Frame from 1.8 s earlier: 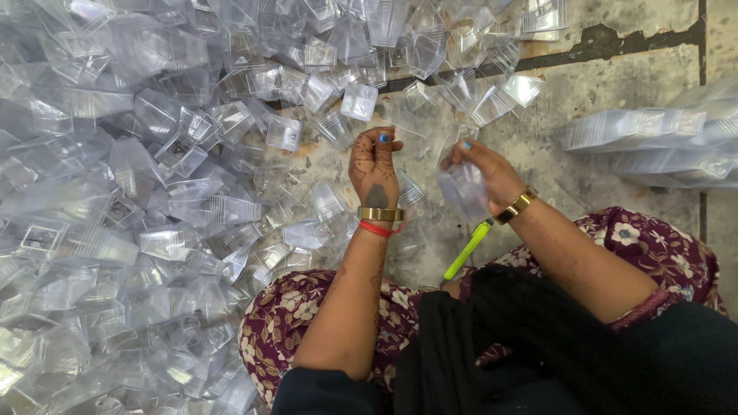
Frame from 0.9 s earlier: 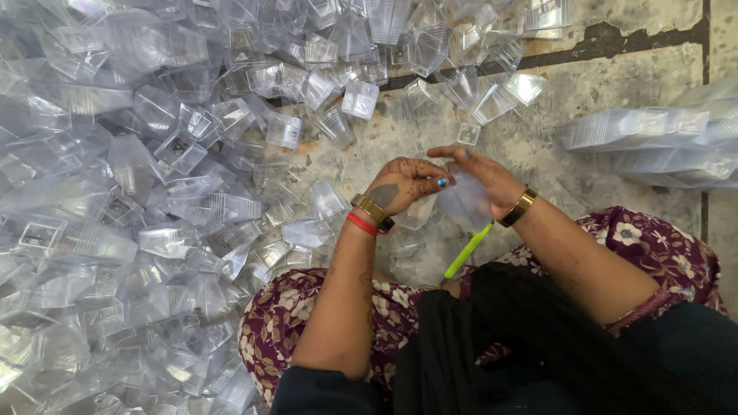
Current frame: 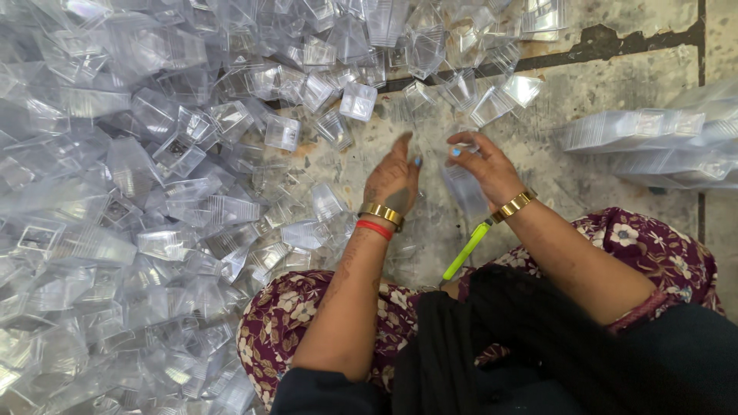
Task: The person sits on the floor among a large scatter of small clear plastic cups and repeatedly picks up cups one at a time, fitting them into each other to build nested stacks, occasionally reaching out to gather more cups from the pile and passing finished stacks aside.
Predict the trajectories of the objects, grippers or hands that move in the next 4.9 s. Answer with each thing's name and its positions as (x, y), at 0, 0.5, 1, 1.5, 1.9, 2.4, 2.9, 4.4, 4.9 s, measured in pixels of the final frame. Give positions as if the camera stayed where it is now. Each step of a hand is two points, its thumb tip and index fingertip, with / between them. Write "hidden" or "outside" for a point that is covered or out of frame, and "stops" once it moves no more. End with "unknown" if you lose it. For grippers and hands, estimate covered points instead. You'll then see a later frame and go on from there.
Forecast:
stack of nested clear plastic cups: (465, 187) (468, 186) (459, 199) (450, 192) (446, 190) (450, 180) (454, 182) (451, 177) (449, 193)
small clear plastic cup: hidden (399, 154) (416, 162) (421, 171) (422, 170) hidden hidden hidden hidden
small clear plastic cup: hidden hidden hidden hidden hidden hidden (395, 128) (436, 157) hidden
left hand: (422, 165)/(410, 134) (389, 149)/(387, 138) (405, 155)/(414, 149) (412, 166)/(416, 154) (416, 162)/(417, 150) (421, 150)/(418, 150) (382, 131)/(387, 130) (421, 155)/(423, 153) (358, 128)/(363, 131)
right hand: (454, 156)/(450, 145) (457, 155)/(457, 140) (443, 183)/(439, 160) (437, 193)/(429, 150) (436, 193)/(428, 152) (440, 181)/(438, 140) (443, 178)/(441, 138) (437, 184)/(437, 142) (438, 186)/(434, 150)

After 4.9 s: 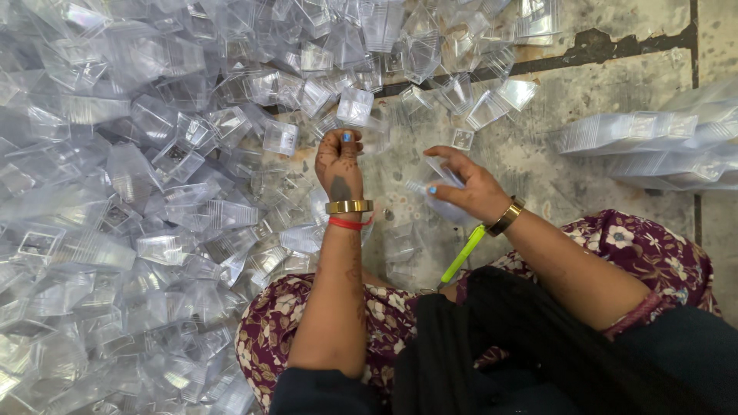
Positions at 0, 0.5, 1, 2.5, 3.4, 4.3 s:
stack of nested clear plastic cups: (445, 196) (458, 205) (454, 201) (452, 198) (447, 186) (451, 186)
small clear plastic cup: (371, 141) (395, 132) (429, 152) (433, 153) (431, 162) hidden
left hand: (355, 132)/(360, 135) (387, 137)/(393, 140) (375, 134)/(365, 118) (414, 148)/(414, 139) (418, 158)/(425, 153) (381, 133)/(383, 127)
right hand: (434, 189)/(430, 153) (444, 170)/(442, 152) (446, 173)/(436, 156) (443, 176)/(435, 160) (440, 181)/(438, 139) (454, 164)/(449, 138)

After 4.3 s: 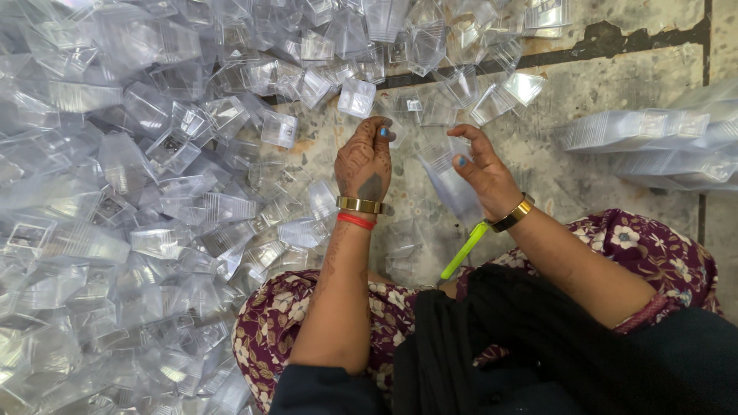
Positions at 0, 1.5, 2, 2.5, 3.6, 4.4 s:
stack of nested clear plastic cups: (453, 184) (538, 154) (594, 154) (627, 134) stops
left hand: (383, 128)/(385, 121) (350, 173)/(358, 155) (277, 302)/(282, 282) (469, 328)/(479, 306) (274, 204)/(197, 180) (302, 414)/(260, 409)
right hand: (457, 162)/(453, 134) (576, 168)/(545, 162) (635, 190)/(609, 177) (451, 341)/(460, 291) (422, 316)/(430, 273) (430, 256)/(435, 217)

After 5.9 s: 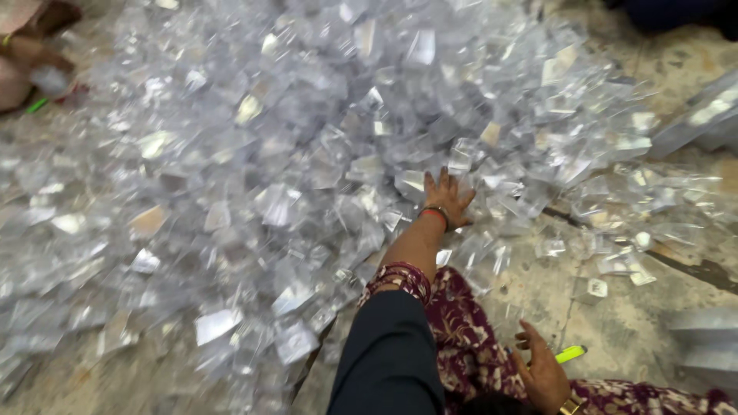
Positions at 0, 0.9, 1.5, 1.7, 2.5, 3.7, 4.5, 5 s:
stack of nested clear plastic cups: hidden hidden (637, 366) (607, 311) (582, 293) (592, 284) (578, 305) (587, 302)
left hand: (475, 229)/(478, 187) (476, 269)/(474, 258) (561, 285)/(580, 253) (560, 267)/(581, 234) (525, 274)/(523, 261) (570, 268)/(563, 268) (562, 274)/(562, 274) (504, 215)/(510, 205)
right hand: (507, 348)/(520, 314) (531, 379)/(537, 372) (660, 357)/(645, 326) (598, 303)/(595, 280) (589, 277)/(588, 275) (589, 283)/(586, 259) (573, 291)/(570, 270) (574, 292)/(575, 264)

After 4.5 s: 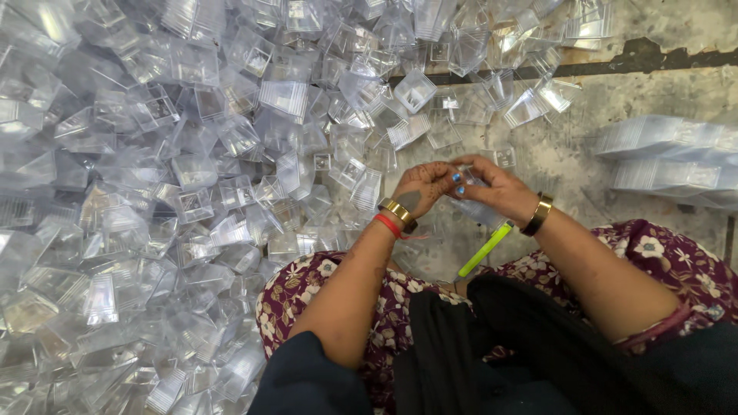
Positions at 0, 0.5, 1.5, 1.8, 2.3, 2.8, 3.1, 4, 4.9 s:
stack of nested clear plastic cups: (475, 198) (480, 195) (471, 185) (478, 184) (470, 202) (482, 185) (486, 186) (471, 197) (470, 188)
left hand: (451, 170)/(453, 166) (365, 136)/(364, 121) (392, 174)/(378, 148) (412, 163)/(401, 139) (449, 182)/(442, 173) (398, 190)/(374, 159) (419, 185)/(407, 150) (373, 157)/(370, 152) (393, 155)/(374, 140)
right hand: (464, 189)/(457, 163) (464, 191)/(457, 157) (464, 185)/(463, 152) (467, 183)/(469, 150) (459, 192)/(449, 162) (506, 144)/(485, 152) (504, 144)/(491, 153) (459, 185)/(457, 156) (459, 184)/(459, 153)

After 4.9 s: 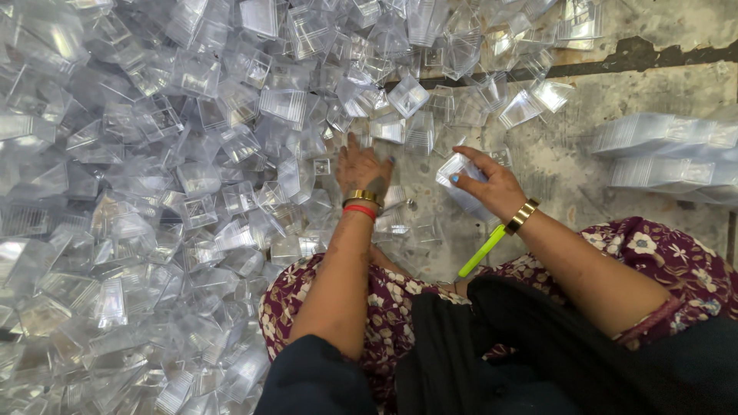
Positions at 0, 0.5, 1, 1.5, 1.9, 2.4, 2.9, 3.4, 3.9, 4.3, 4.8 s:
stack of nested clear plastic cups: (465, 186) (465, 193) (468, 190) (471, 197) (461, 203) (462, 193) stops
small clear plastic cup: (389, 129) (389, 129) (390, 143) (392, 154) (438, 165) hidden hidden hidden hidden hidden hidden
small clear plastic cup: hidden hidden hidden hidden hidden hidden hidden hidden (355, 142) (400, 141) (405, 145)
left hand: (389, 156)/(371, 142) (434, 178)/(438, 167) (428, 157)/(420, 146) (403, 155)/(385, 139) (419, 157)/(429, 150) (393, 147)/(384, 138) (373, 149)/(355, 142) (383, 141)/(340, 124) (362, 134)/(352, 127) (386, 143)/(388, 127) (393, 146)/(393, 129)
right hand: (453, 182)/(453, 151) (451, 184)/(450, 150) (475, 160)/(463, 152) (481, 157)/(470, 160) (454, 183)/(449, 156) (456, 175)/(455, 147) stops

